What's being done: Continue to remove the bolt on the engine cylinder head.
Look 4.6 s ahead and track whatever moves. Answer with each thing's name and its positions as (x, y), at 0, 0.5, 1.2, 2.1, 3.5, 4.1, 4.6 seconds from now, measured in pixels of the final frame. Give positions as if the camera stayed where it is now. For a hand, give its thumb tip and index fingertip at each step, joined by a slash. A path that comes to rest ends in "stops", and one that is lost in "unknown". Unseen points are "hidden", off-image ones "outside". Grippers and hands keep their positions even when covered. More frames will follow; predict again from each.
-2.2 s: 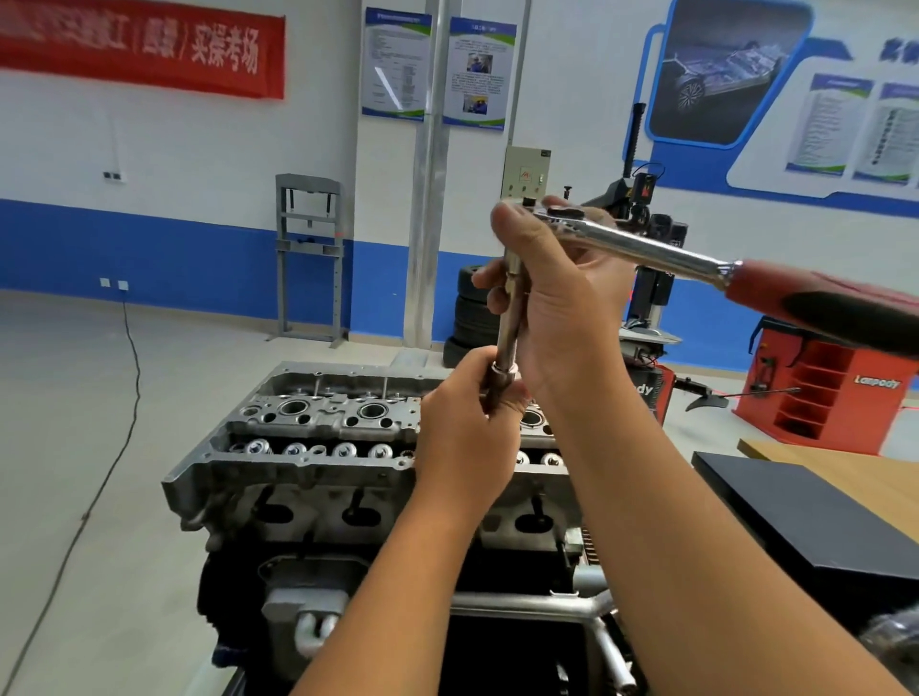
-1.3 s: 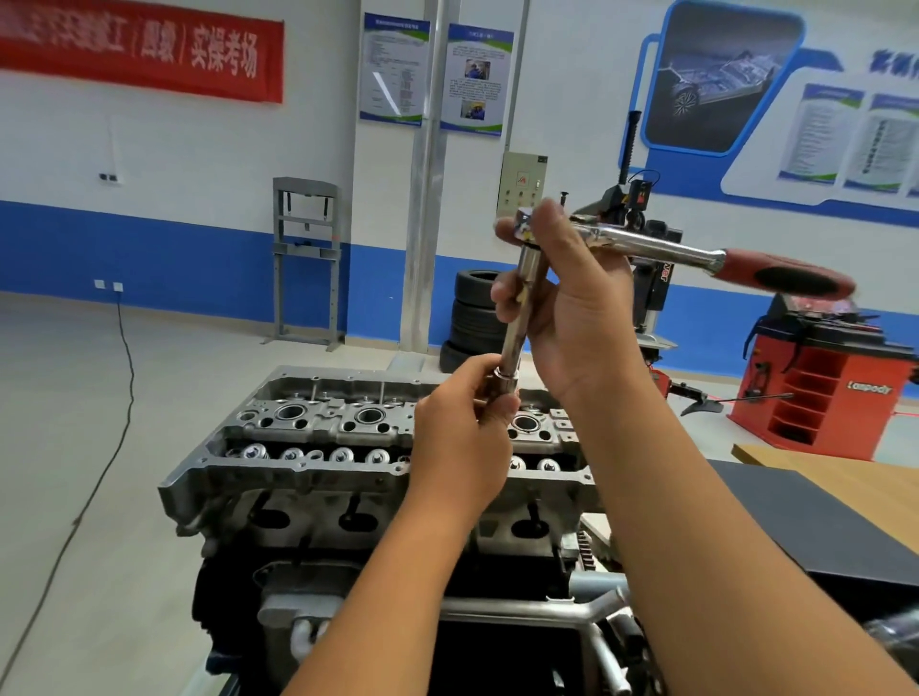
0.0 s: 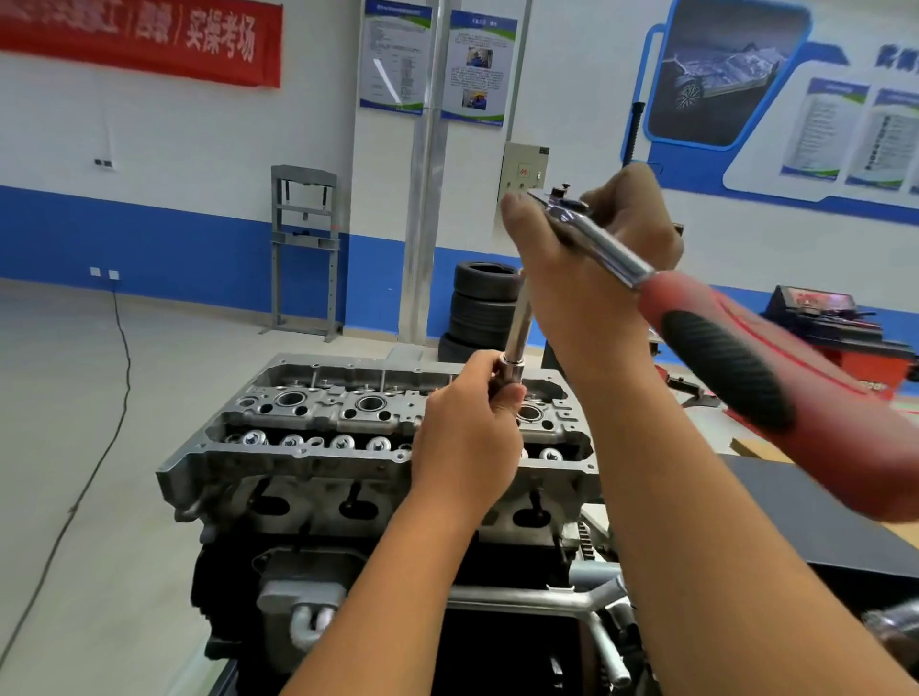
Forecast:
red-handled ratchet wrench with socket extension: (629, 267) (645, 279) (591, 274) (690, 251) (634, 252) (686, 239) (671, 250)
left hand: (507, 384)/(516, 386) (502, 392)/(519, 374) (524, 382)/(546, 385) (502, 377)/(515, 376) (500, 378)/(520, 370) (514, 382)/(514, 394) (503, 388)/(507, 391)
right hand: (519, 276)/(545, 242) (546, 183)/(525, 191) (504, 187)/(503, 191) (568, 175)/(534, 189) (502, 172)/(489, 193) (561, 167)/(522, 186) (532, 163)/(512, 187)

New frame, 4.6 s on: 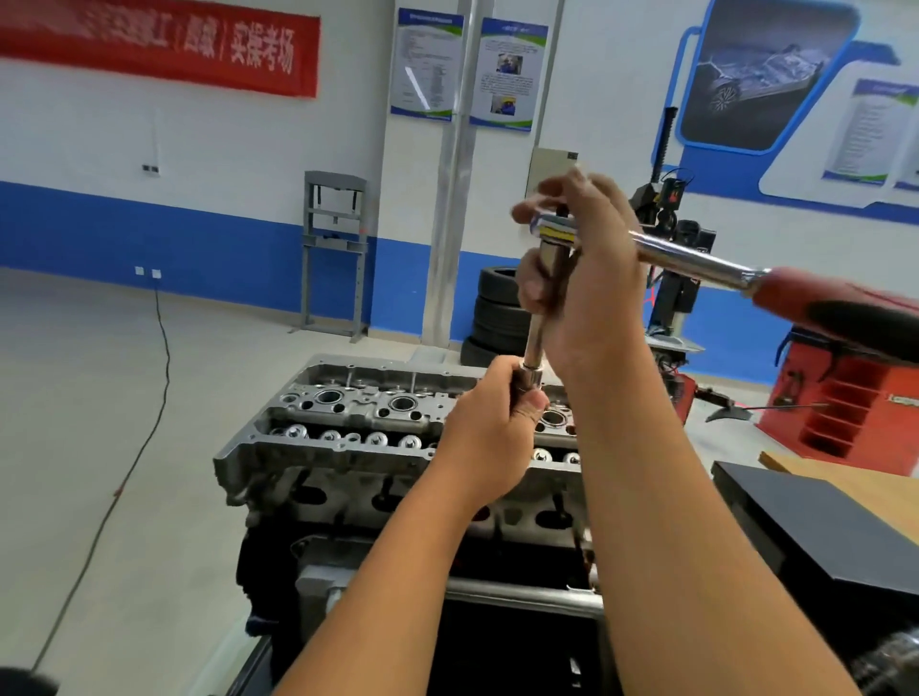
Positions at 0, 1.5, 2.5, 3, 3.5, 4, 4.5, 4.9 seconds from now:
red-handled ratchet wrench with socket extension: (696, 265) (623, 283) (720, 271) (721, 268) (721, 260) (721, 257) (714, 262) (631, 287)
left hand: (530, 393)/(533, 396) (526, 400)/(544, 400) (531, 393)/(548, 375) (532, 394)/(549, 385) (535, 390)/(548, 391) (537, 387)/(545, 398) (533, 388)/(544, 391) (541, 372)/(547, 377)
right hand: (565, 184)/(544, 205) (550, 193)/(544, 207) (617, 187)/(584, 208) (618, 189)/(582, 209) (642, 187)/(580, 207) (642, 178)/(576, 206) (622, 176)/(561, 200) (553, 178)/(537, 197)

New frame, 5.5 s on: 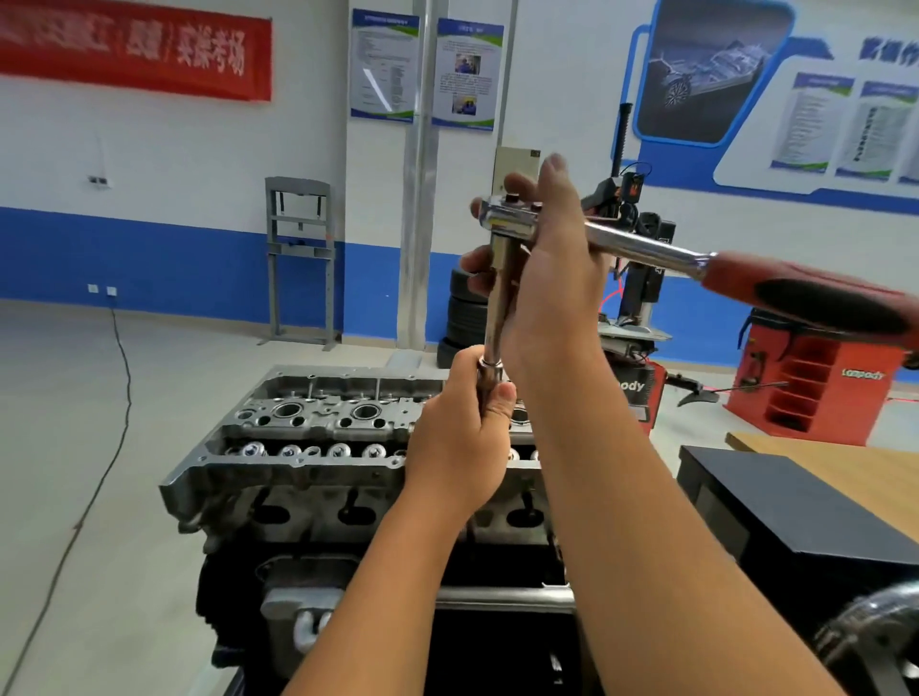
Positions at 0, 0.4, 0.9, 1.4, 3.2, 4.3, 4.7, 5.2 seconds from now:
red-handled ratchet wrench with socket extension: (649, 251) (562, 277) (559, 277) (618, 268) (581, 273) (612, 255) (649, 270) (662, 265)
left hand: (499, 383)/(507, 370) (503, 369)/(504, 346) (489, 376)/(504, 368) (493, 393)/(505, 378) (497, 381)/(507, 375) (493, 387)/(506, 387) (490, 392)/(509, 380) (491, 390)/(505, 390)
right hand: (548, 167)/(500, 192) (499, 180)/(511, 183) (515, 203)/(508, 218) (553, 201)/(522, 230) (497, 170)/(479, 199) (521, 174)/(481, 211) (556, 181)/(529, 209) (561, 177)/(526, 204)

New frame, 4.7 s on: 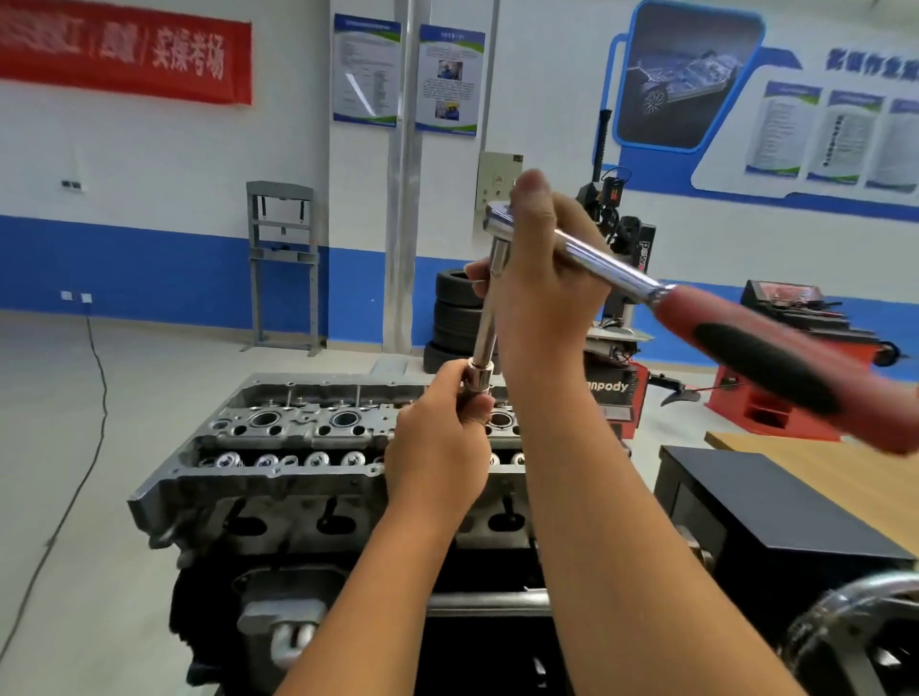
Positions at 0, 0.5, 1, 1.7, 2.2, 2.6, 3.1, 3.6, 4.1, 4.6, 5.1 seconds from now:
red-handled ratchet wrench with socket extension: (620, 276) (633, 271) (638, 260) (567, 282) (553, 276) (612, 275) (607, 274) (630, 269) (639, 255) stops
left hand: (470, 398)/(487, 385) (471, 396)/(484, 396) (467, 398)/(483, 394) (467, 401)/(481, 406) (468, 394)/(482, 400) (471, 393)/(485, 401) (466, 389)/(480, 387) (466, 394)/(482, 390) (477, 385)/(486, 386) stops
right hand: (528, 189)/(502, 216) (532, 185)/(499, 211) (535, 184)/(496, 204) (478, 179)/(466, 207) (476, 209)/(456, 242) (509, 190)/(488, 213) (506, 180)/(484, 208) (540, 180)/(504, 203) (567, 178)/(501, 207) (576, 178)/(496, 201) (557, 175)/(499, 197)

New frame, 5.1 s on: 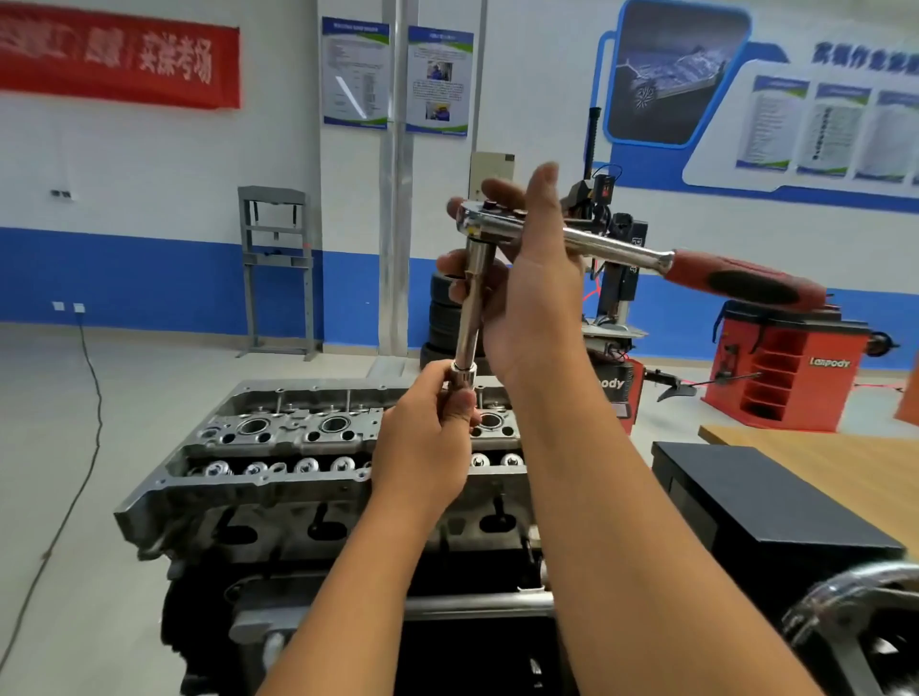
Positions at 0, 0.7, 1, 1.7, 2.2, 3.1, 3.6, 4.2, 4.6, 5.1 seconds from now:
red-handled ratchet wrench with socket extension: (615, 251) (620, 269) (622, 255) (620, 265) (614, 251) (594, 234) (594, 231) (617, 251) stops
left hand: (462, 384)/(477, 387) (458, 397)/(471, 387) (466, 389)/(474, 389) (463, 404)/(467, 398) (453, 394)/(472, 394) (462, 380)/(482, 372) (457, 376)/(483, 392) (459, 383)/(488, 373) stops
right hand: (535, 176)/(478, 198) (456, 197)/(474, 204) (452, 209)/(458, 204) (455, 205)/(462, 211) (471, 210)/(470, 206) (471, 202)/(446, 209) (447, 209)/(438, 213) (473, 202)/(479, 213) (472, 200)/(480, 212) (487, 190)/(469, 212)

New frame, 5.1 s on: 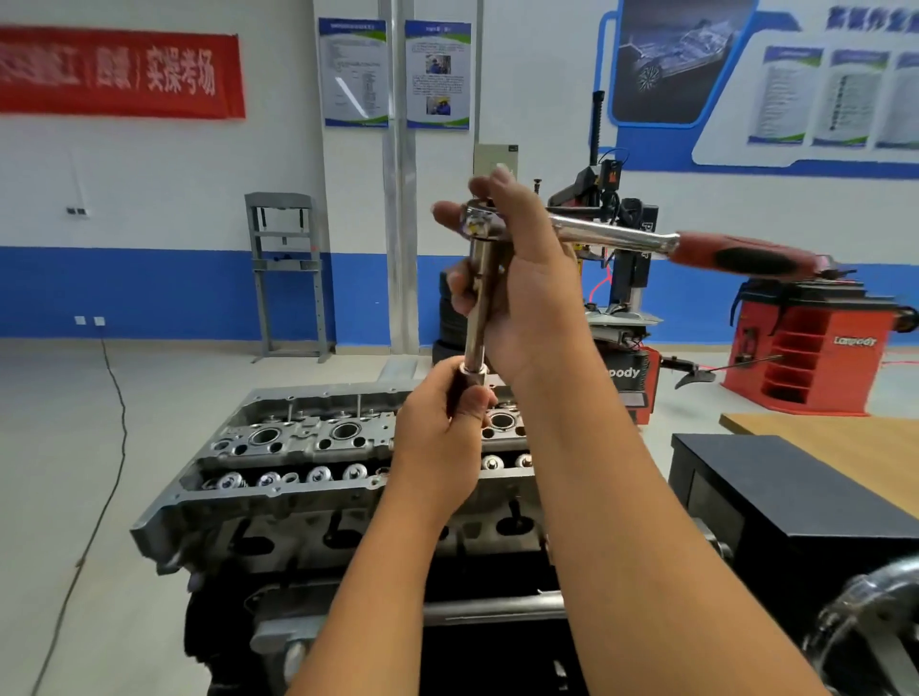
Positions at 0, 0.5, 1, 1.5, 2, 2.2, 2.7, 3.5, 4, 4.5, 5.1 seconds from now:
red-handled ratchet wrench with socket extension: (620, 238) (555, 267) (628, 239) (596, 223) (614, 233) (597, 268) (600, 270) (635, 241) (617, 253) (615, 246) (618, 234)
left hand: (473, 382)/(496, 384) (478, 397)/(483, 405) (477, 391)/(494, 373) (470, 389)/(486, 372) (467, 388)/(490, 376) (473, 388)/(489, 366) (473, 390)/(487, 372) (470, 385)/(490, 373) (476, 386)/(489, 396) (476, 384)/(490, 394) (468, 387)/(486, 387)
right hand: (487, 186)/(470, 209) (467, 229)/(464, 215) (497, 212)/(504, 194) (463, 209)/(468, 226) (451, 215)/(476, 200) (436, 215)/(481, 209) (458, 212)/(479, 215) (493, 191)/(467, 206) (477, 176)/(452, 198) (484, 175)/(449, 202) (497, 171)/(457, 200)

